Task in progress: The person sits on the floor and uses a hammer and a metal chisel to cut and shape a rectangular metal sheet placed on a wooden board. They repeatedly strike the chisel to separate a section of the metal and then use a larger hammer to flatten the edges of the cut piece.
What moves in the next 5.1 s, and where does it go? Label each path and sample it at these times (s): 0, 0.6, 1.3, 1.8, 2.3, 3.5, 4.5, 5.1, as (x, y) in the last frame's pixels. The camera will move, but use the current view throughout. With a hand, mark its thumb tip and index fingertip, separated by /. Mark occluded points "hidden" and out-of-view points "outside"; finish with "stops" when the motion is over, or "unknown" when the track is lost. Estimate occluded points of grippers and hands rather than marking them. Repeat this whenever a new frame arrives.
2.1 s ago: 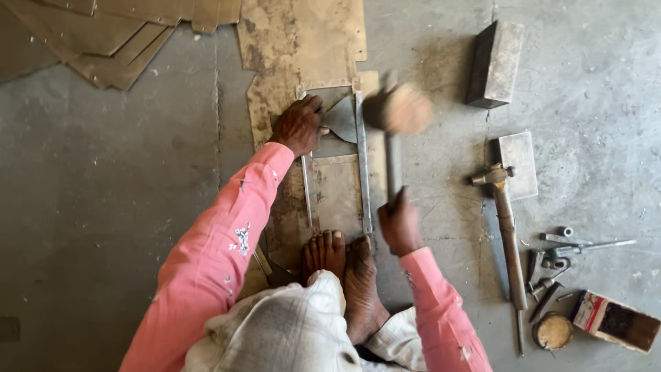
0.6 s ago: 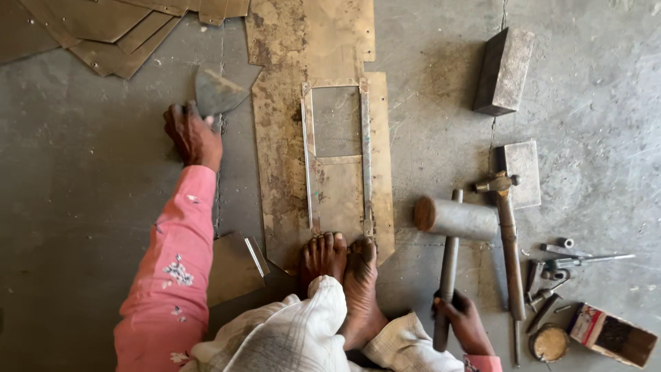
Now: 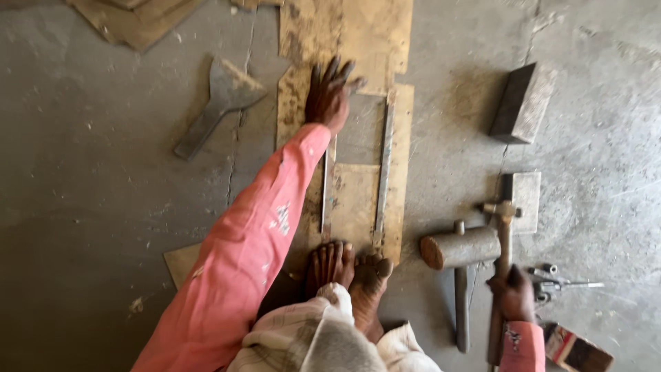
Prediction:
ball-peen hammer: (504, 253) (426, 153) (378, 85) (387, 111) (386, 136) (388, 191) (395, 221) (414, 311)
large metal sheet with window and rails: (349, 95) (349, 95) (349, 95) (349, 95) (349, 95) (349, 95) (349, 95) (328, 78)
left hand: (346, 84)/(366, 80) (355, 62)/(375, 56) (346, 56)/(371, 55) (348, 55)/(372, 49) (351, 53)/(373, 42) (344, 50)/(371, 41) (348, 48)/(372, 39) (329, 126)/(302, 134)
right hand: (490, 278)/(497, 273) (418, 210)/(448, 180) (390, 150)/(409, 116) (392, 173)/(413, 143) (390, 194)/(410, 166) (393, 242)/(409, 215) (396, 267)/(410, 243) (450, 301)/(471, 296)

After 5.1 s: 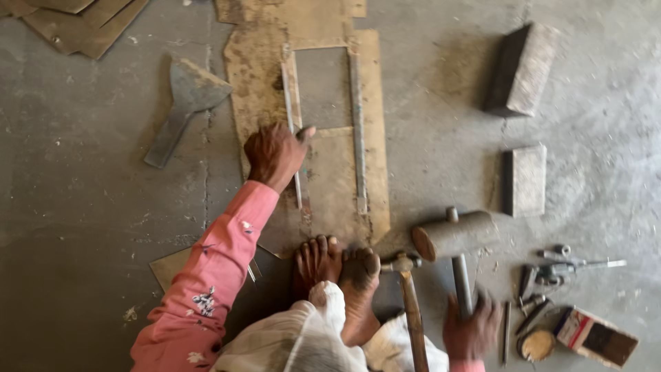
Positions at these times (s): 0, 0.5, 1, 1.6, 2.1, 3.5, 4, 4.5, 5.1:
wooden mallet: (456, 248) (523, 263) hidden hidden hidden (487, 340) stops
large metal sheet with window and rails: (308, 72) (335, 56) (443, 206) (444, 225) (430, 211) (451, 225) stops
small metal plate with folded lip: (181, 271) (181, 271) (181, 271) (181, 271) (227, 270) (417, 203) (401, 201) (395, 208) (455, 240)
left hand: (313, 127)/(285, 137) (313, 94)/(302, 105) (408, 169)/(396, 163) (248, 150)/(227, 120) (227, 277)/(184, 243) (392, 161)/(396, 143) (362, 180)/(353, 166) (374, 188)/(346, 177) (434, 271)/(436, 219)
right hand: (451, 298)/(473, 292) (498, 288)/(518, 291) (506, 328)/(497, 312) (493, 318)/(470, 294) (477, 295)/(447, 275) (430, 222)/(431, 215) (419, 221)/(418, 216) (409, 236)/(409, 229) (490, 277)/(491, 276)

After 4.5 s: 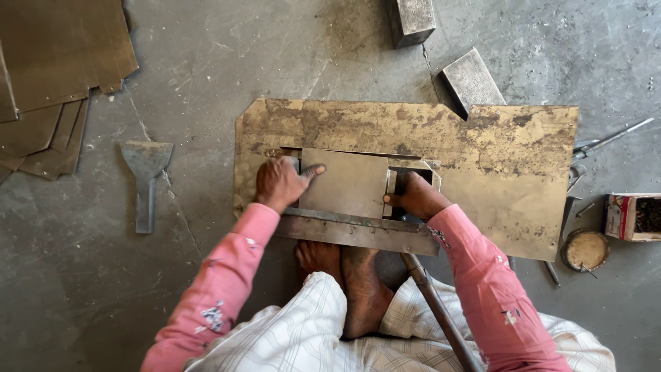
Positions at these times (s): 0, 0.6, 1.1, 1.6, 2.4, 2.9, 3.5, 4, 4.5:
large metal sheet with window and rails: (407, 176) (407, 176) (398, 168) (403, 166) (409, 166) (410, 172) (410, 168) (404, 108) (244, 80)
small metal plate with folded lip: (345, 183) (391, 187) (330, 181) (333, 174) (326, 170) (361, 182) (331, 110) stops
left hand: (322, 174)/(295, 178) (393, 223)/(378, 175) (379, 216)/(348, 168) (322, 182)/(292, 147) (308, 170)/(242, 132) (325, 178)/(257, 139) (382, 225)/(374, 209) (286, 171)/(294, 155) (180, 76)/(177, 74)
right hand: (385, 199)/(385, 192) (463, 202)/(467, 201) (514, 203)/(547, 206) (515, 207)/(542, 208) (516, 212)/(539, 214) (518, 212)/(541, 212) (541, 211)/(534, 209) (517, 229)/(511, 227) (405, 101)/(428, 84)

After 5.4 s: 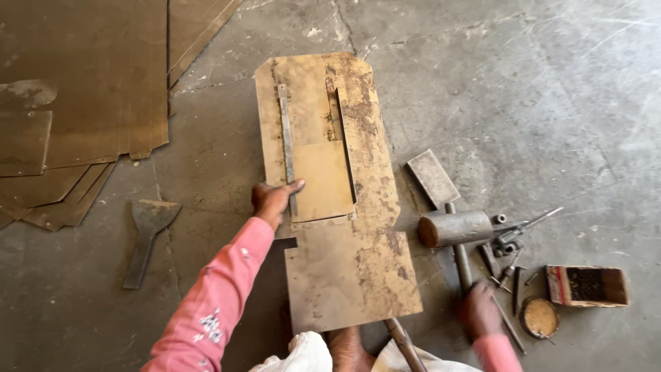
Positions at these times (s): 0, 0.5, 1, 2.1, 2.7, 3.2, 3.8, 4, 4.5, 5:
wooden mallet: (456, 238) (459, 198) (522, 172) (392, 176) (477, 158) (398, 156) (428, 133) (417, 128) (388, 149) (395, 125)
large metal sheet with window and rails: (336, 194) (331, 193) (330, 193) (334, 205) (342, 232) (340, 254) (351, 249) (342, 252) (353, 254) (340, 243)
left hand: (299, 184)/(283, 191) (308, 190)/(282, 197) (307, 193)/(282, 199) (314, 211)/(291, 209) (321, 236)/(288, 234) (321, 252)/(291, 244) (331, 256)/(294, 247) (325, 258)/(290, 254) (329, 257)/(291, 252) (322, 247)/(290, 247)
right hand: (457, 284)/(479, 277) (435, 278)/(436, 253) (429, 219)/(436, 221) (401, 248)/(404, 229) (406, 227)/(409, 216) (391, 238)/(393, 220) (392, 215)/(395, 207) (391, 224)/(397, 207) (383, 222)/(389, 206) (384, 224)/(395, 207)

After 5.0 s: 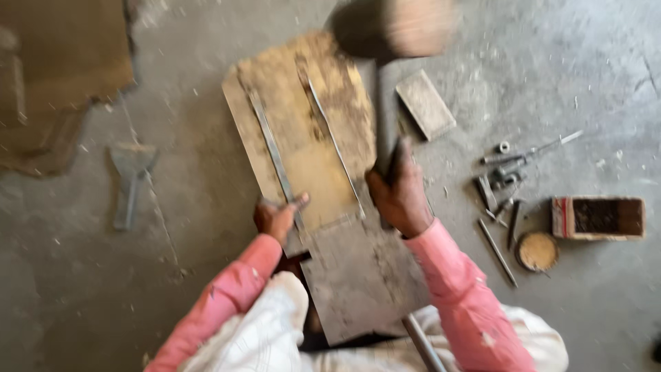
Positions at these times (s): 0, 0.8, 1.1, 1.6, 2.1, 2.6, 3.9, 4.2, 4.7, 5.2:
wooden mallet: (389, 52) (375, 101) (466, 73) (354, 128) (474, 180) (474, 180) (474, 180) (474, 180) (488, 182) (432, 109)
wide flat metal chisel: (131, 178) (131, 178) (131, 178) (131, 178) (131, 178) (131, 178) (131, 178) (117, 192) (266, 107) (283, 99)
large metal sheet with window and rails: (328, 191) (314, 135) (306, 123) (305, 119) (309, 119) (181, 87) (287, 144) (275, 170) (281, 168) (281, 168)
left hand: (308, 195)/(276, 193) (293, 147)/(266, 152) (292, 136)/(263, 142) (287, 127)/(256, 126) (281, 131)/(262, 136) (147, 102)/(133, 95) (234, 118)/(200, 107) (150, 198)/(118, 201) (245, 97)/(243, 90) (284, 103)/(287, 78)
right hand: (371, 174)/(385, 156) (355, 195)/(372, 168) (386, 181)/(397, 165) (385, 213)/(389, 190) (432, 271)/(443, 245) (378, 197)/(392, 165) (387, 205)/(385, 200) (376, 210)/(376, 211) (461, 231)/(487, 230) (392, 203)/(402, 183)

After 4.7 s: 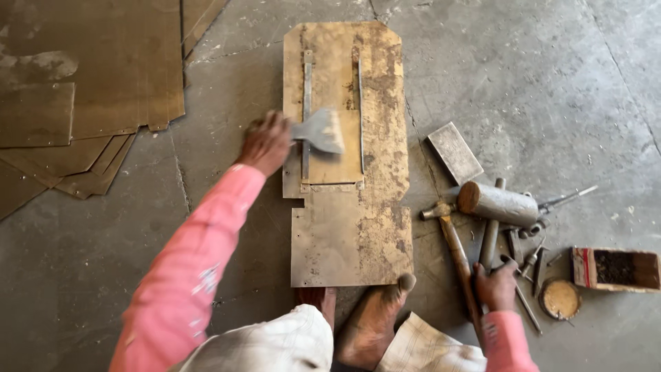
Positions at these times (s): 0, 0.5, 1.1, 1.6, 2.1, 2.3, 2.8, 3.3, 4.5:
wooden mallet: (496, 214) (445, 139) (421, 137) (418, 124) (514, 163) (372, 158) (430, 131) (401, 119) (456, 192)
wide flat metal chisel: (312, 131) (324, 130) (325, 140) (323, 149) (322, 145) (320, 146) (319, 146) (323, 119) (344, 184)
left hand: (283, 132)/(282, 127) (315, 139)/(318, 120) (313, 149)/(317, 129) (310, 155)/(316, 135) (309, 155)/(315, 137) (307, 155)/(315, 136) (307, 146)/(312, 126) (314, 126)/(318, 107) (207, 148)/(196, 99)
right hand: (476, 262)/(500, 261) (415, 221)/(423, 204) (375, 188)/(389, 182) (390, 209)/(394, 205) (396, 218)/(398, 221) (376, 226)/(383, 224) (383, 212)/(398, 205) (373, 199)/(387, 189) (414, 244)/(419, 239)

